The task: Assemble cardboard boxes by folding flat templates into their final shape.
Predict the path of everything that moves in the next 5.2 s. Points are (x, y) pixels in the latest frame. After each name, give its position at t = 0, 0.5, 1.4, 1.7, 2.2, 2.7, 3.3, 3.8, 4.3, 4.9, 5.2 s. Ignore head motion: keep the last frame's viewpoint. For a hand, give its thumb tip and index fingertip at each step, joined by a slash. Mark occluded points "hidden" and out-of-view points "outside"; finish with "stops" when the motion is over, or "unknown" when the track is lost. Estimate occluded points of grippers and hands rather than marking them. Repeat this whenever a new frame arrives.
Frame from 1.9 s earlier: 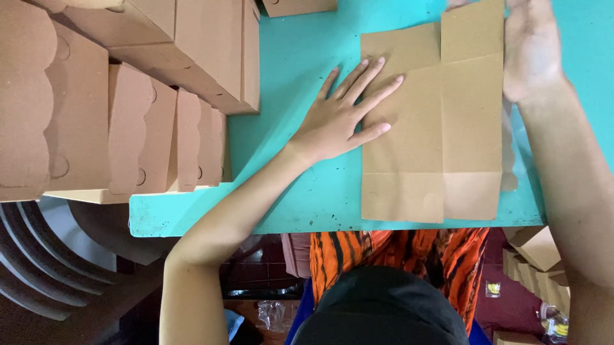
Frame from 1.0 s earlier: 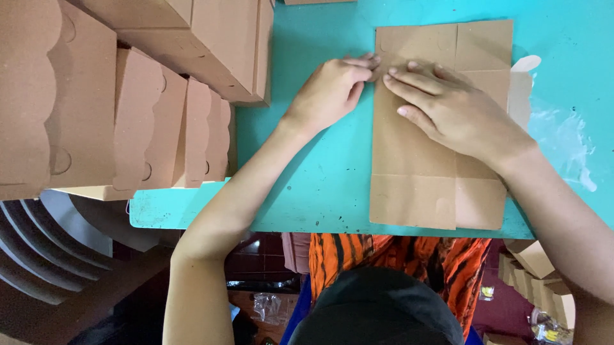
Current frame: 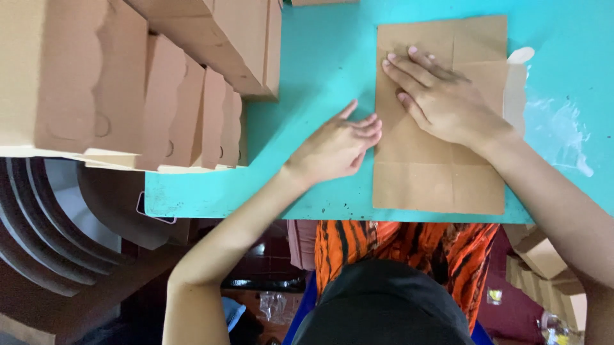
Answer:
brown cardboard box template: (442, 117) (441, 112) (422, 119) (434, 114) (429, 123) (423, 124) (391, 110) (389, 107) (395, 108) (397, 125) (396, 120)
left hand: (363, 148)/(381, 137) (358, 169)/(374, 164) (434, 108)/(432, 62) (426, 75)/(424, 36) (335, 8)/outside (405, 164)/(428, 68) (368, 158)/(392, 87) (505, 170)/(523, 104) (503, 132)/(525, 90) (504, 113)/(509, 61) (497, 107)/(561, 63)
right hand: (401, 95)/(387, 62) (401, 90)/(385, 58) (518, 53)/(505, 85) (482, 49)/(489, 79) (416, 106)/(393, 70) (423, 102)/(404, 71) (490, 52)/(487, 35) (530, 113)/(545, 104) (554, 120)/(581, 96) (549, 138)/(595, 87) (542, 155)/(574, 103)

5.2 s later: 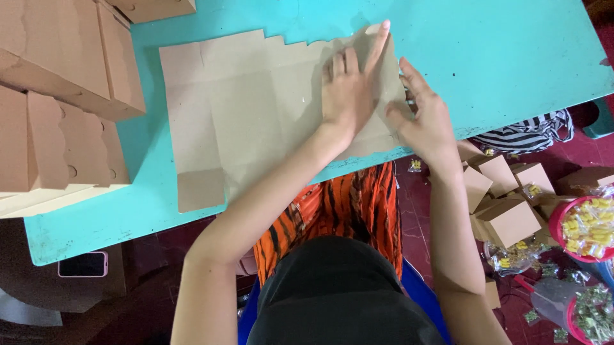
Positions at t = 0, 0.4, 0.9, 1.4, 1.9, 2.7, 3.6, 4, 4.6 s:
brown cardboard box template: (280, 110) (279, 108) (273, 107) (273, 108) (273, 106) (274, 106) (268, 114) (247, 106) (244, 105)
left hand: (366, 80)/(383, 30) (369, 57)/(378, 19) (373, 51)/(363, 7) (372, 56)/(369, 26) (374, 66)/(369, 26) (370, 57)/(372, 24) (313, 89)/(312, 60) (207, 79)/(242, 59) (303, 78)/(296, 47)
right hand: (393, 107)/(402, 59) (396, 129)/(399, 68) (392, 133)/(374, 87) (387, 136)/(385, 108) (379, 72)/(375, 52) (394, 122)/(393, 96) (357, 121)/(362, 62) (318, 140)/(277, 109) (306, 151)/(303, 116)

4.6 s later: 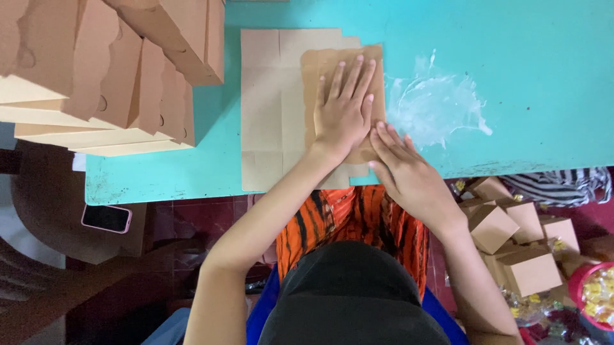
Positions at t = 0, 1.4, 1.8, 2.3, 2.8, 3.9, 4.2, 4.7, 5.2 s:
brown cardboard box template: (312, 107) (311, 101) (313, 108) (317, 120) (319, 132) (366, 110) (369, 103) (368, 93) (366, 88)
left hand: (370, 94)/(371, 63) (371, 96)/(369, 62) (373, 101)/(373, 67) (345, 95)/(313, 61) (323, 93)/(314, 68) (470, 146)/(485, 112) (526, 130)/(531, 105) (472, 118)/(482, 103) (472, 119)/(481, 116)
right hand: (369, 165)/(370, 130) (390, 97)/(382, 81) (391, 157)/(383, 137) (394, 168)/(384, 136) (329, 195)/(323, 134) (476, 146)/(508, 110) (472, 143)/(479, 135) (472, 134)/(471, 135) (471, 129)/(472, 134)

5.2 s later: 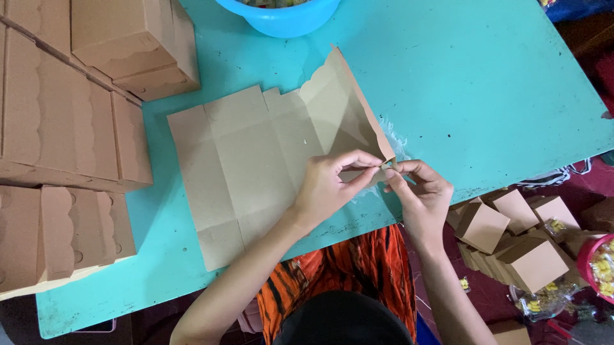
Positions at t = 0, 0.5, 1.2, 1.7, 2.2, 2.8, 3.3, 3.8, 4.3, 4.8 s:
brown cardboard box template: (278, 158) (280, 154) (281, 149) (273, 154) (275, 156) (275, 156) (274, 156) (273, 156) (272, 151) (281, 139)
left hand: (375, 166)/(380, 164) (376, 170)/(381, 172) (379, 165)/(384, 163) (372, 160)/(376, 159) (374, 162)/(377, 158) (376, 166)/(383, 158) (378, 170)/(383, 154) (370, 167)/(379, 155) (334, 184)/(337, 153) (314, 186)/(319, 180)
right hand: (385, 169)/(388, 173) (388, 168)/(390, 174) (385, 166)/(390, 169) (379, 158)/(384, 165) (380, 161)/(386, 168) (385, 158)/(386, 168) (404, 153)/(391, 162) (393, 157)/(395, 148) (369, 164)/(375, 155) (355, 169)/(348, 170)

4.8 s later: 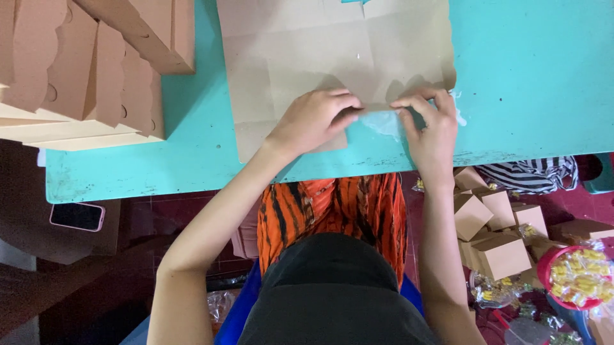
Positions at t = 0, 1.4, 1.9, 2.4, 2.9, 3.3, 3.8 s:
brown cardboard box template: (336, 58) (358, 80) (331, 87) (334, 85) (342, 75) (341, 69) (335, 71)
left hand: (355, 116)/(361, 112) (378, 108)/(377, 99) (396, 94)/(383, 104) (386, 82)/(382, 84) (384, 94)/(379, 93) (384, 97)/(374, 109) (387, 89)/(369, 104)
right hand: (400, 110)/(395, 107) (424, 85)/(416, 95) (420, 95)/(410, 88) (398, 125)/(400, 131) (402, 115)/(403, 116) (399, 107)/(399, 118) (396, 100)/(400, 113)

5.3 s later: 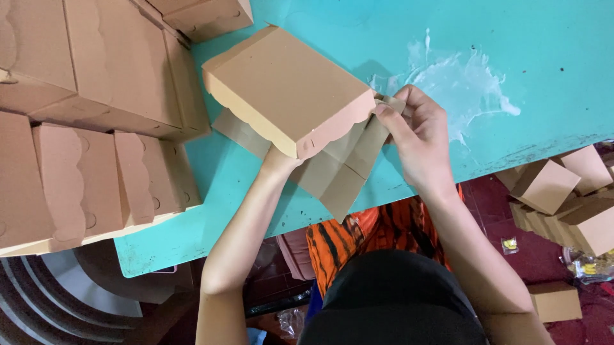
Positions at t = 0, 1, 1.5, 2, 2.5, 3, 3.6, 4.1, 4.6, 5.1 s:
brown cardboard box template: (297, 110) (291, 99) (290, 106) (292, 104) (288, 80) (292, 67) (289, 62) (294, 62) (318, 44) (323, 54)
left hand: (313, 151)/(304, 131) (309, 154)/(303, 140) (309, 150)/(303, 139) (309, 150)/(304, 142) (342, 113)/(336, 102) (346, 109)/(340, 103) (356, 107)/(354, 107) (353, 112)/(368, 93) (348, 93)/(370, 64) (358, 122)/(379, 72)
right hand: (377, 107)/(383, 119) (371, 97)/(377, 107) (366, 100)/(371, 110) (365, 95)/(369, 104) (377, 95)/(380, 101) (384, 97)/(382, 102) (373, 95)/(378, 98) (362, 104)/(380, 102) (344, 108)/(354, 101) (358, 97)/(375, 110)

